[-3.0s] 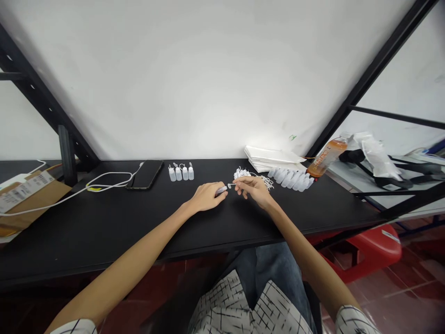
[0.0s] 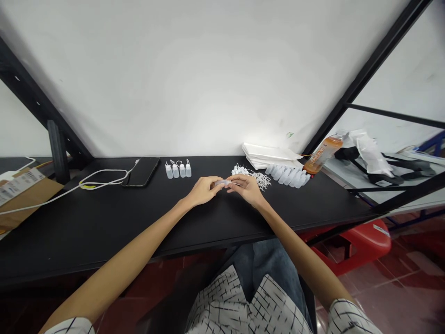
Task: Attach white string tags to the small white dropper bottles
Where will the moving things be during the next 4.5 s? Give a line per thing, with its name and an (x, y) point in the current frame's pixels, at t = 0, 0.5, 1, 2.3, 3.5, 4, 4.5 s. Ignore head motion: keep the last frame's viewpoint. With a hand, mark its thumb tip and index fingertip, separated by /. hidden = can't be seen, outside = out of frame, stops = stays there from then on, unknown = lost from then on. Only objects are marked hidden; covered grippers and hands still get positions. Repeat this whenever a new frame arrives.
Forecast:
small white dropper bottle: (220, 184) (220, 184) (221, 187) (223, 188) (213, 181) stops
white string tag: (227, 185) (228, 185) (228, 188) (227, 189) (222, 177) (219, 190) (215, 191)
left hand: (224, 185)/(226, 185) (222, 186)/(226, 185) (224, 188)/(228, 185) (222, 187)/(228, 188) (214, 171)/(212, 186) (221, 181)/(214, 185) (218, 184)/(218, 184)
right hand: (228, 185)/(228, 181) (227, 185)/(226, 185) (227, 189)/(228, 187) (227, 189)/(231, 187) (242, 175)/(242, 176) (240, 180)/(240, 183) (229, 184)/(229, 185)

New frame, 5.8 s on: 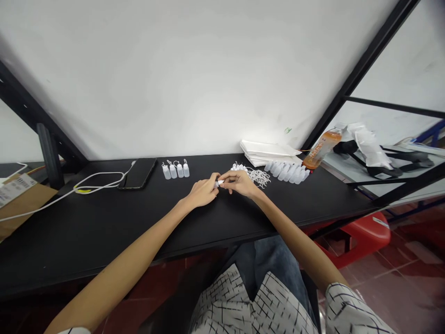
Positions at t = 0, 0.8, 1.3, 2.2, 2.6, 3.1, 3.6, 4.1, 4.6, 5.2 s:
right hand: (220, 186)/(219, 182) (220, 178)/(225, 190) (220, 186)/(221, 185) (220, 182)/(221, 183) (218, 184)/(223, 191) (218, 186)/(219, 186) (219, 182)/(221, 187) stops

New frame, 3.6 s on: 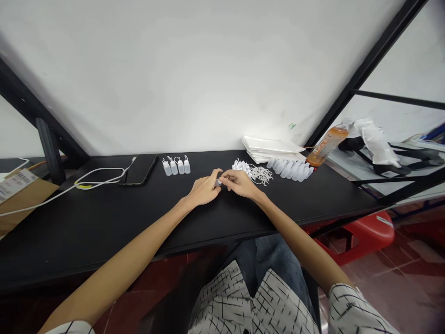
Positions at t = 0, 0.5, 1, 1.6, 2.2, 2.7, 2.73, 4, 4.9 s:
small white dropper bottle: (218, 183) (220, 184) (219, 184) (220, 184) (214, 175) (208, 172) (209, 172) (216, 179) (216, 180)
white string tag: hidden hidden hidden hidden (222, 172) (216, 182) (217, 182) (223, 172) (223, 174)
white needle-tip bottle cap: (220, 181) (222, 182) (221, 182) (219, 176) (217, 171) (211, 168) (211, 168) (219, 176) (219, 178)
left hand: (217, 186)/(222, 172) (217, 187)/(222, 175) (217, 186)/(222, 176) (216, 187)/(221, 178) (224, 175)/(221, 174) (223, 171)/(214, 175) (223, 171)/(214, 175) (222, 176)/(220, 182) (223, 177)/(218, 185)
right hand: (220, 179)/(222, 183) (220, 178)/(226, 186) (221, 181)/(222, 183) (220, 180)/(224, 184) (224, 169)/(226, 180) (219, 185)/(218, 182) (219, 185)/(218, 183) (226, 173)/(226, 173) (225, 176)/(226, 176)

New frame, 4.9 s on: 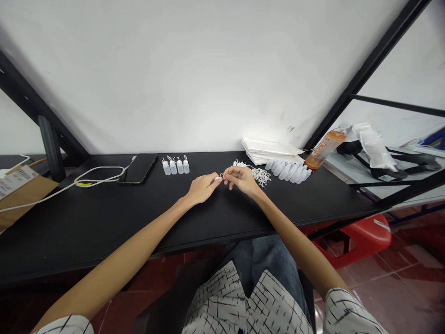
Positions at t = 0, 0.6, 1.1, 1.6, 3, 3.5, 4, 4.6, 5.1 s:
small white dropper bottle: (215, 181) (214, 181) (213, 178) (216, 180) (191, 166) stops
white string tag: (222, 174) (221, 176) (220, 173) (221, 174) (195, 160) (191, 158) stops
white needle-tip bottle cap: (218, 179) (218, 179) (217, 176) (219, 178) (193, 162) stops
small white dropper bottle: (270, 164) (270, 164) (270, 164) (270, 164) (270, 164) (270, 164) (270, 164) (270, 164) (255, 158)
left hand: (221, 178)/(217, 186) (220, 179)/(218, 188) (220, 178)/(220, 182) (219, 178)/(223, 180) (150, 135)/(165, 143) (155, 137)/(170, 145) (222, 176)/(220, 185) (219, 175)/(216, 185) (220, 177)/(220, 177)
right hand: (223, 176)/(224, 176) (222, 178)/(223, 179) (221, 176)/(222, 176) (222, 175)/(224, 177) (196, 158)/(195, 161) (198, 156)/(196, 156) (262, 155)/(261, 154) (270, 161)/(270, 160) (256, 158)/(257, 159)

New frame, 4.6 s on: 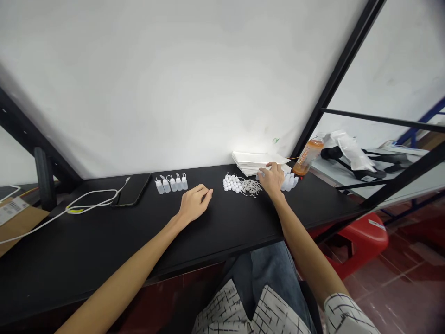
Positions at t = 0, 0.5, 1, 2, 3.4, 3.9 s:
small white dropper bottle: (260, 174) (244, 171) (215, 194) (207, 194) stops
left hand: (211, 190)/(209, 200) (212, 191)/(213, 192) (216, 195)/(215, 197) (207, 197)/(209, 195) stops
right hand: (260, 171)/(260, 170) (245, 170)/(246, 171) (223, 188)/(224, 188) (243, 192)/(243, 194) (211, 192)/(213, 192) (210, 196)/(209, 194)

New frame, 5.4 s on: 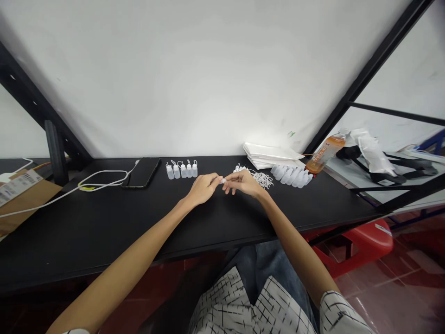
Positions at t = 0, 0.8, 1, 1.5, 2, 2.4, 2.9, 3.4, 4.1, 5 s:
left hand: (221, 176)/(219, 187) (218, 183)/(222, 182) (218, 182)/(222, 177) (220, 182)/(222, 183) (222, 178)/(225, 173) (221, 178)/(223, 175) (220, 179)/(224, 177) (220, 178)/(223, 173) (221, 180)/(224, 178) (213, 174)/(223, 177)
right hand: (224, 184)/(221, 185) (221, 181)/(223, 181) (222, 179)/(224, 179) (222, 180)/(224, 179) (227, 176)/(228, 174) (224, 180)/(223, 178) (224, 180)/(223, 178) (224, 178)/(224, 176) (223, 180)/(224, 179) (223, 182)/(226, 179)

